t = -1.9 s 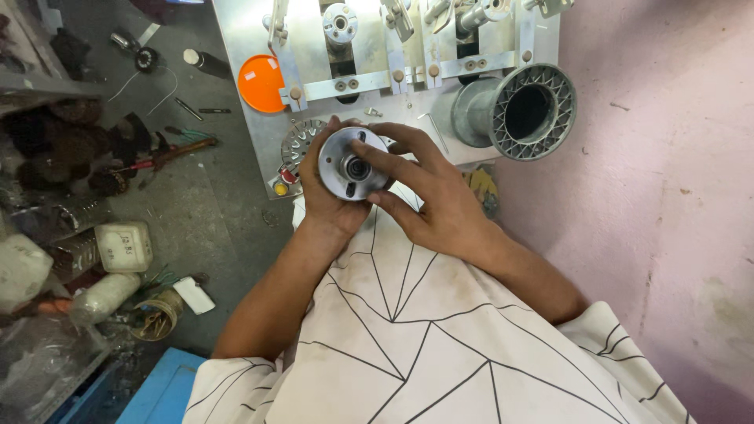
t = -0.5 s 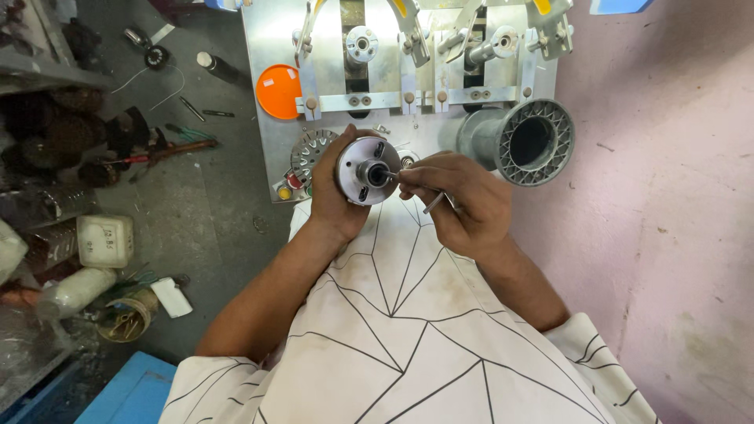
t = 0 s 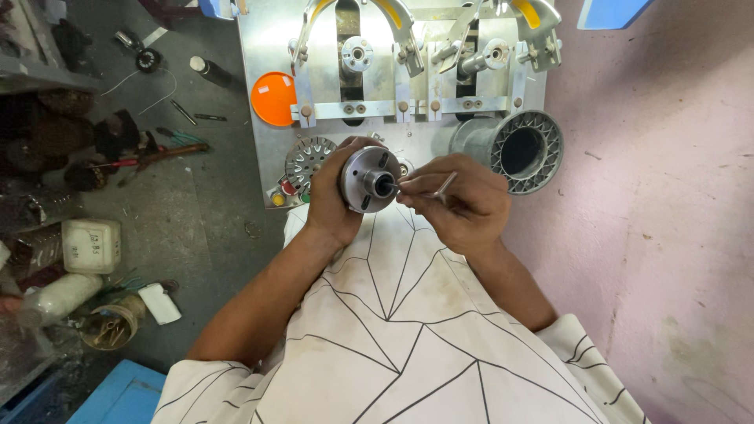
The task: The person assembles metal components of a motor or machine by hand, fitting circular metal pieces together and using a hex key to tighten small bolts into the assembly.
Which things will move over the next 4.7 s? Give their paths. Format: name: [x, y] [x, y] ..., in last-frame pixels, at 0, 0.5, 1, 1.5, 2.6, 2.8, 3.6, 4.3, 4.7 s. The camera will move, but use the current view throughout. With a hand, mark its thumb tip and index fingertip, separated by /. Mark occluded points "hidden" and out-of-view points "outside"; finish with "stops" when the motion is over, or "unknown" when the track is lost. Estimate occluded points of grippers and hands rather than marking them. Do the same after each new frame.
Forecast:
round metal flange assembly: [370, 179] [401, 175] [399, 174] [400, 178] [399, 168] [416, 170] [448, 187] [441, 190] [449, 188]
long hex key: [426, 192] [502, 164] [539, 134] [534, 151] [520, 192] [477, 196] [510, 220] [510, 223] [520, 223]
left hand: [351, 145]/[373, 144] [376, 176]/[391, 134] [374, 161]/[382, 139] [381, 165]/[391, 136] [377, 149]/[390, 127] [405, 149]/[408, 129] [427, 173]/[418, 141] [410, 170]/[407, 140] [411, 171]/[409, 149]
right hand: [405, 199]/[414, 187] [507, 174]/[514, 154] [539, 152]/[545, 123] [533, 162]/[532, 130] [485, 178]/[494, 149] [445, 188]/[457, 146] [497, 204]/[492, 159] [494, 211]/[494, 157] [504, 210]/[505, 158]

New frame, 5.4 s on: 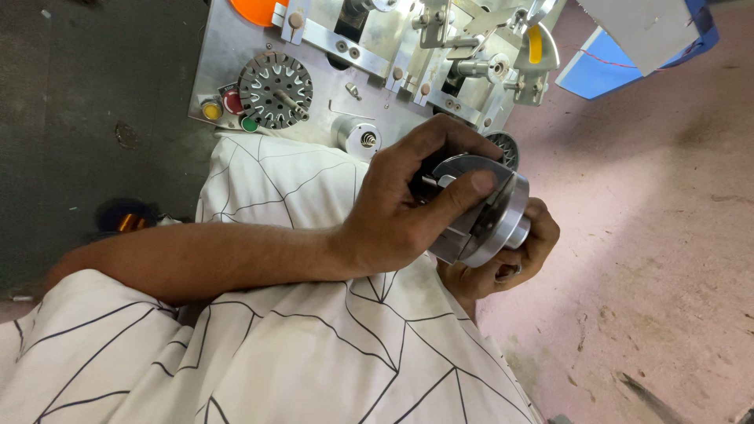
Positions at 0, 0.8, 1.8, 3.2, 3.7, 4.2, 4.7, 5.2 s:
round metal flange assembly: [481, 212] [453, 193] [444, 210] [445, 200] [449, 191] [460, 191] [470, 198] [465, 214]
long hex key: [507, 272] [575, 232] [561, 281] [519, 270] [515, 240] [513, 231] [510, 242] [512, 256]
left hand: [487, 183]/[482, 168] [444, 151]/[462, 147] [444, 167]/[463, 168] [450, 163]/[464, 160] [450, 150]/[461, 143] [470, 167]/[473, 141] [475, 164]/[474, 145] [465, 178]/[478, 161]
right hand: [517, 260]/[526, 206] [605, 234]/[609, 221] [523, 252]/[518, 252] [508, 267]/[535, 259] [476, 234]/[516, 216] [476, 216]/[490, 197] [476, 229]/[492, 210] [487, 239]/[507, 225]

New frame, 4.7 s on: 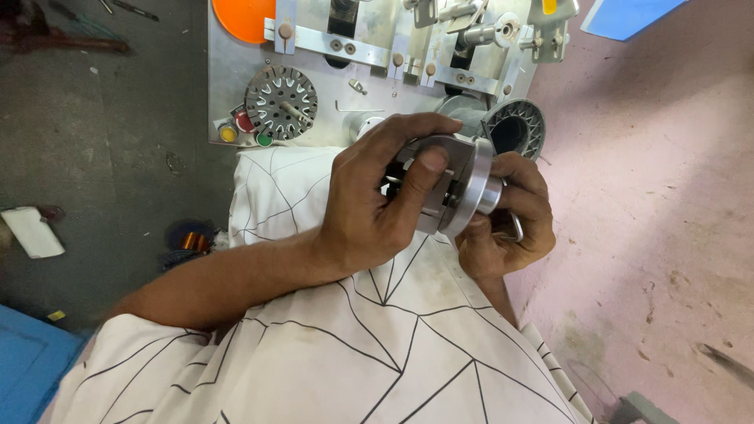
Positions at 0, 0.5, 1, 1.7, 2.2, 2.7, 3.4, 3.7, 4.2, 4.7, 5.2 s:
round metal flange assembly: [455, 186] [459, 201] [430, 246] [439, 229] [436, 243] [432, 237] [409, 214] [406, 220] [409, 218] [400, 198] [401, 182]
long hex key: [515, 221] [522, 235] [471, 244] [480, 220] [554, 256] [540, 287] [487, 267] [505, 263] [486, 264] [450, 235] [424, 215]
left hand: [439, 154]/[441, 132] [440, 168]/[456, 146] [427, 211]/[422, 200] [429, 239]/[442, 187] [406, 240]/[441, 186] [399, 222]/[435, 172] [393, 220]/[424, 166] [393, 225]/[425, 171] [393, 220]/[424, 168] [383, 182]/[417, 150] [385, 167]/[409, 125]
right hand: [473, 215]/[492, 190] [490, 222]/[514, 201] [442, 269]/[463, 254] [465, 245]/[472, 231] [545, 276]/[567, 253] [515, 269]/[523, 263] [468, 259]/[483, 253] [459, 272]/[492, 241] [464, 276]/[483, 263] [479, 242]/[480, 214] [454, 211]/[452, 176]

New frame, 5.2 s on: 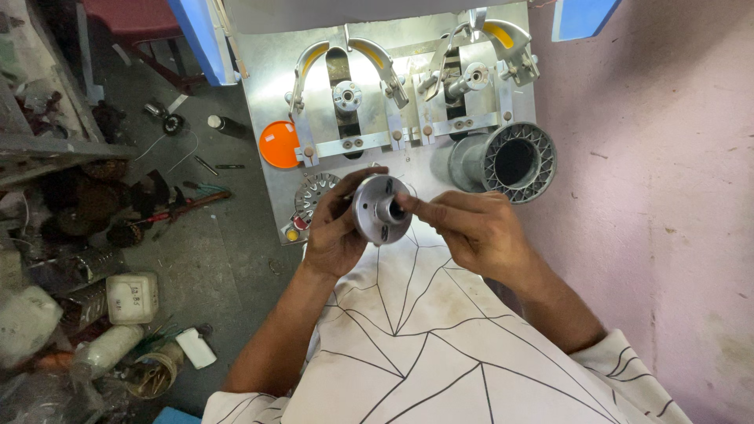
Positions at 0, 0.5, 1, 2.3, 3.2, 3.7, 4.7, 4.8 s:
round metal flange assembly: [383, 210] [369, 186] [367, 187] [408, 208] [409, 213] [447, 236] [453, 253] [453, 255]
long hex key: [418, 229] [410, 223] hidden [448, 187] [458, 198] [471, 183] [460, 191] [459, 191]
left hand: [361, 203]/[376, 167] [367, 189]/[357, 156] [366, 188]/[354, 154] [414, 232]/[396, 180] [405, 230]/[355, 177] [439, 265]/[398, 258] [446, 300]/[411, 282] [445, 305]/[414, 284]
right hand: [431, 217]/[401, 192] [408, 205]/[400, 180] [436, 187]/[433, 170] [441, 200]/[438, 184] [442, 212]/[443, 196] [463, 224]/[458, 195] [443, 235]/[441, 195] [443, 236]/[442, 193]

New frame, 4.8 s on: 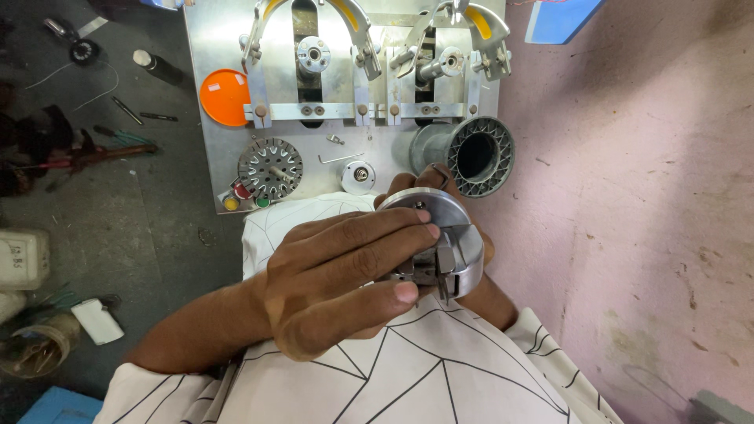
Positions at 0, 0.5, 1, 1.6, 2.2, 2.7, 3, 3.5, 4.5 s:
round metal flange assembly: [434, 244] [427, 155] [330, 147] [346, 158] [393, 148] [467, 144] [444, 125] [408, 90] [420, 179]
long hex key: [441, 175] [480, 157] [413, 179] [388, 144] stops
flat rectangular stone block: hidden hidden hidden hidden hidden hidden hidden [494, 128] [472, 198]
left hand: [430, 300]/[408, 277] [438, 198]/[398, 98] [301, 103]/[350, 116] [320, 92]/[366, 127] [375, 93]/[421, 122] [427, 82]/[486, 111] [396, 70]/[456, 84] [343, 43]/[420, 48] [438, 216]/[467, 79]
right hand: [417, 221]/[420, 176] [422, 185]/[450, 148] [406, 188]/[406, 175] [398, 188]/[395, 175] unknown

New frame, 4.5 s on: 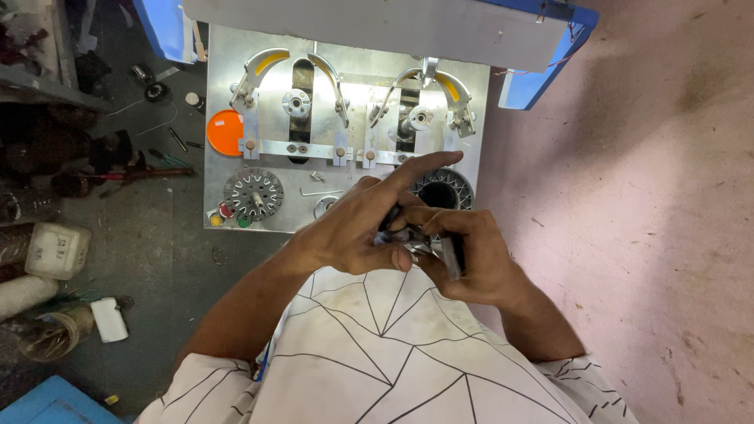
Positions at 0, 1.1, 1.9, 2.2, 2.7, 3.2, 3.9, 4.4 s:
round metal flange assembly: [401, 233] [425, 248] [466, 268] [466, 260] [459, 257] [459, 258] [378, 227] [400, 206]
flat rectangular stone block: [451, 256] [474, 249] [518, 291] [504, 276] [503, 273] [510, 275] [712, 181] hidden
left hand: [397, 266]/[445, 154] [435, 284]/[437, 235] [481, 293]/[472, 230] [485, 285]/[476, 224] [476, 278]/[470, 220] [477, 275]/[470, 220] [389, 195]/[411, 201] [388, 179]/[415, 184]
right hand: [413, 256]/[425, 232] [441, 266]/[449, 223] [480, 284]/[515, 266] [474, 280]/[499, 255] [474, 275]/[486, 254] [479, 272]/[504, 264] [666, 178]/[744, 174] outside

